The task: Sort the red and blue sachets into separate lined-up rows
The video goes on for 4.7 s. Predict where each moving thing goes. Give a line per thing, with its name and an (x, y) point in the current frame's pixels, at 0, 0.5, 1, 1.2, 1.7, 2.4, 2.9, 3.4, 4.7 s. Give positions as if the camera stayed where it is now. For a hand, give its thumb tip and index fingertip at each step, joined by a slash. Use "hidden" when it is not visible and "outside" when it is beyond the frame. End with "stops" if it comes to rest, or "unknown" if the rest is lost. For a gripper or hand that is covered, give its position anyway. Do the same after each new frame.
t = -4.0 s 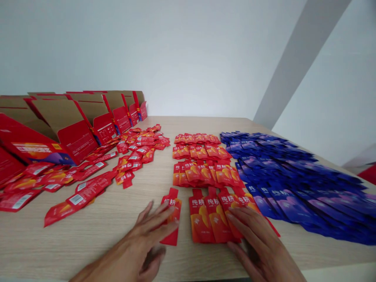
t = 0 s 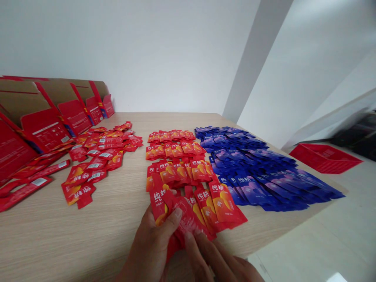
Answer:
red sachet: (162, 207) (166, 201) (175, 209) (181, 215) (185, 225) (194, 223) (189, 223) (189, 220) (199, 222)
red sachet: (188, 219) (215, 211) (209, 211) stops
left hand: (188, 205)/(176, 192) (190, 195)/(170, 182) (191, 225)/(175, 181) (189, 232)/(181, 194) (185, 226)/(184, 196) (177, 202)/(170, 187) (175, 225)/(185, 224) (172, 234)/(184, 215) (164, 256)/(181, 226)

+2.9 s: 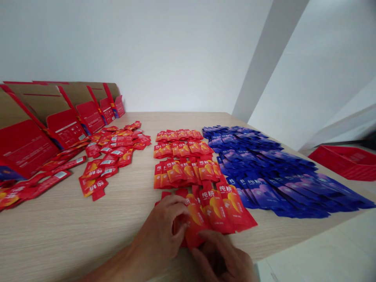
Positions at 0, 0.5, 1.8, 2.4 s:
red sachet: (196, 222) (195, 219) (205, 221) (198, 219)
left hand: (181, 222)/(191, 222) (178, 231)/(191, 213) (170, 251)/(188, 224) (172, 256)/(186, 226)

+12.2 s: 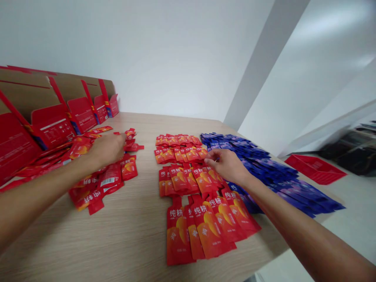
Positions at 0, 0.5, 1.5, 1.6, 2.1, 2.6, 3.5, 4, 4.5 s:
red sachet: (203, 179) (200, 179) (196, 180) (194, 179) hidden hidden hidden hidden hidden
red sachet: (125, 143) (178, 180) (184, 235) stops
red sachet: (129, 168) (129, 168) (129, 168) (129, 168) (129, 168) (126, 168) (176, 170) (228, 209) hidden
red sachet: hidden hidden (108, 178) (108, 178) (108, 178) (100, 177) (160, 232) (157, 220) (148, 236)
left hand: (132, 146)/(129, 145) (184, 167)/(179, 167) (178, 218)/(173, 215) (161, 203)/(161, 205) (121, 180)/(119, 173) (107, 181)/(109, 177) (163, 257)/(166, 254) (150, 259)/(170, 220) (144, 244)/(147, 250)
right hand: (204, 160)/(206, 164) (181, 177)/(191, 184) (192, 167)/(198, 173) (193, 169)/(199, 175) (160, 161)/(165, 167) (124, 164)/(131, 164) (173, 167)/(193, 172) (220, 210)/(237, 220) unknown

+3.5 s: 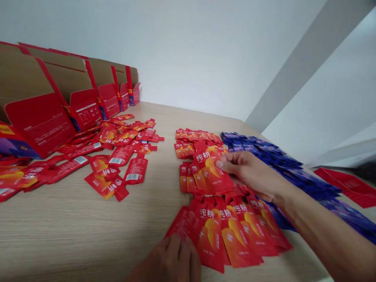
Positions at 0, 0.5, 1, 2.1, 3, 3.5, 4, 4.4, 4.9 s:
red sachet: (211, 169) (267, 221) hidden (238, 232) hidden hidden (232, 224) stops
red sachet: (183, 227) (179, 214) (173, 229) (180, 233) (180, 229) stops
red sachet: (136, 170) (136, 170) (136, 170) (136, 170) (126, 168) (161, 154) (190, 141) (205, 151) (205, 152)
red sachet: (121, 155) (121, 155) (121, 155) (121, 155) (120, 148) (119, 145) (130, 143) (159, 139) (177, 134)
left hand: (187, 252)/(189, 250) (173, 251)/(192, 217) (173, 238)/(174, 243) (181, 245)/(177, 233) (127, 158)/(121, 153) (124, 155)/(121, 155) (138, 142)/(130, 145) (160, 141)/(162, 137) (180, 133)/(175, 133)
right hand: (209, 166)/(225, 173) (255, 220)/(277, 236) unknown

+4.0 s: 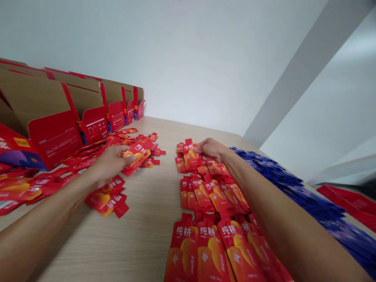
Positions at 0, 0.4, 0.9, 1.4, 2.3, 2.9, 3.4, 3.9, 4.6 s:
red sachet: (192, 156) (206, 166) (206, 167) (206, 167) hidden hidden hidden hidden hidden
red sachet: (136, 157) (162, 154) (180, 149) (191, 162) (195, 164) stops
red sachet: hidden hidden hidden hidden hidden hidden (157, 150) (181, 144) (224, 135)
left hand: (143, 156)/(135, 159) (164, 155)/(165, 152) (182, 148)/(177, 148) (191, 156)/(190, 158) (190, 163)/(185, 166) (155, 141)/(151, 135) (156, 158)/(159, 149) unknown
right hand: (188, 149)/(193, 153) (202, 159)/(205, 158) (192, 144)/(196, 152) (194, 157)/(198, 156) (207, 172)/(207, 168) (207, 171)/(210, 171) (209, 178)/(213, 179) (220, 156)/(226, 161) (221, 137)/(229, 145)

